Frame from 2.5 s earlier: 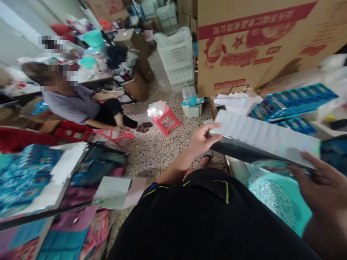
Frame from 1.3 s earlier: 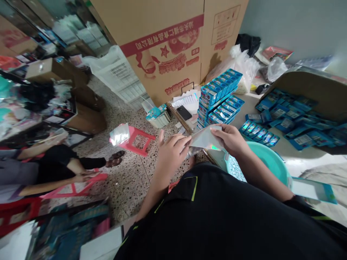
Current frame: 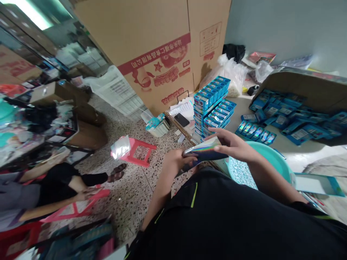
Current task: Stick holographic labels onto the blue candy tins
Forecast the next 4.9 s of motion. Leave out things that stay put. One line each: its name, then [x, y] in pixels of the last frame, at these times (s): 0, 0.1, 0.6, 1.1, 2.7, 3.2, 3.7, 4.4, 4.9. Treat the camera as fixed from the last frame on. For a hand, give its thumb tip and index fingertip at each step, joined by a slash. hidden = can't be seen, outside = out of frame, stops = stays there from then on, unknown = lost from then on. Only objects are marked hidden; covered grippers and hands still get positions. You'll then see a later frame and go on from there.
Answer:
holographic label sheet: [205, 149] [200, 152] [202, 158] [202, 160] [250, 157] [247, 153] stops
small holographic label strip: hidden hidden hidden hidden [212, 111] [228, 101] [235, 94] [233, 99] [231, 97]
left hand: [196, 157]/[185, 158] [196, 158]/[186, 155] [197, 152]/[199, 145] [204, 153]/[204, 150] [211, 112]/[206, 116] [223, 97]/[222, 101] [232, 94]/[227, 96] [226, 97]/[229, 96] [225, 100]/[230, 100]
right hand: [216, 143]/[208, 131] [209, 144]/[205, 139] [207, 140]/[203, 144] [202, 148]/[207, 155] [288, 164]/[286, 169] [249, 108]/[248, 108] [239, 98]/[241, 99] [233, 102]/[235, 103] [233, 121]/[236, 121]

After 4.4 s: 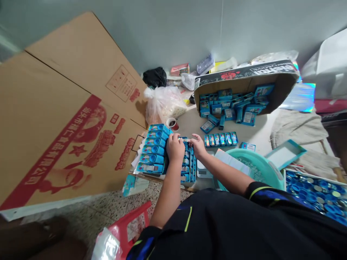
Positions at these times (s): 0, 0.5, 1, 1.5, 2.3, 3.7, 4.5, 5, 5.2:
holographic label sheet: [232, 162] [232, 162] [229, 166] [217, 172] [183, 172] [226, 207] [218, 210] [213, 211] [212, 200]
left hand: [179, 139]/[181, 136] [180, 146]/[184, 142] [180, 182]/[182, 184] [202, 186]/[206, 173] [168, 183]/[157, 169] [225, 207]/[225, 188] [220, 193]/[218, 177] [229, 200]/[229, 186] [231, 207]/[232, 205]
right hand: [188, 138]/[191, 135] [202, 160]/[204, 154] [231, 174]/[229, 172] [223, 189]/[228, 188] [214, 201]/[212, 232] [234, 198]/[228, 189] [225, 190]/[221, 185] [227, 184]/[223, 179] [241, 169]/[237, 164]

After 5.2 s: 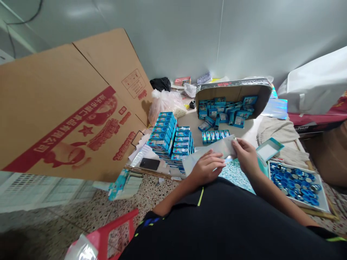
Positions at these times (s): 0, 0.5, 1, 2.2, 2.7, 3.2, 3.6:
holographic label sheet: [210, 154] [221, 162] [221, 162] [221, 162] [221, 162] [227, 163] [229, 164]
left hand: [224, 168]/[226, 167] [187, 130]/[183, 126] [185, 127]/[181, 123] [180, 131]/[182, 125] [180, 133]/[184, 127] [185, 131]/[188, 125] [188, 133]/[188, 127]
right hand: [233, 141]/[230, 142] [229, 146]/[229, 146] [188, 129]/[190, 133] [188, 133]/[191, 140] [193, 136]/[197, 144] [236, 156]/[236, 161] [233, 163]/[232, 165]

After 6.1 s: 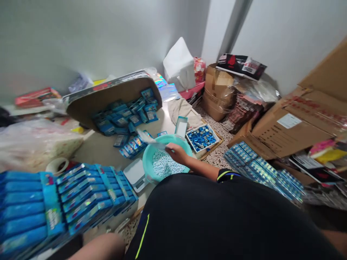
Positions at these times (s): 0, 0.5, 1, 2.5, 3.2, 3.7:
holographic label sheet: [152, 140] [157, 150] [150, 159] [175, 171] [143, 182] [144, 178]
right hand: [167, 150]/[164, 151] [163, 142]/[163, 142] [156, 154]/[159, 147] [176, 162]/[173, 159] [155, 175]/[154, 171] [156, 165]/[156, 160]

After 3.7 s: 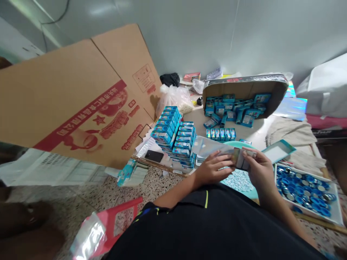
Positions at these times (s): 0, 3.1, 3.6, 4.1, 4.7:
holographic label sheet: [225, 153] hidden [166, 193] [205, 172] [233, 157]
small holographic label strip: hidden hidden hidden [138, 142] [161, 125]

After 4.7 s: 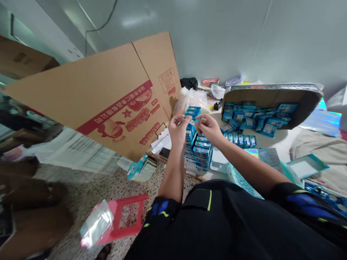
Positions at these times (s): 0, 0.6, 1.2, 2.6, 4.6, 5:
holographic label sheet: [265, 160] [265, 160] [265, 160] [269, 136] [261, 177] hidden
small holographic label strip: [190, 119] [189, 125] [175, 122] hidden hidden hidden
small holographic label strip: hidden hidden hidden hidden [238, 126] [195, 114]
left hand: [190, 116]/[183, 118] [185, 121]/[184, 123] [180, 119]/[181, 118] [272, 157]/[275, 150] [245, 132]/[242, 132] [194, 111]/[187, 111]
right hand: [194, 122]/[196, 119] [190, 123]/[194, 123] [251, 140]/[251, 136] [281, 168]/[276, 157] [278, 182]/[278, 181] [218, 124]/[218, 117]

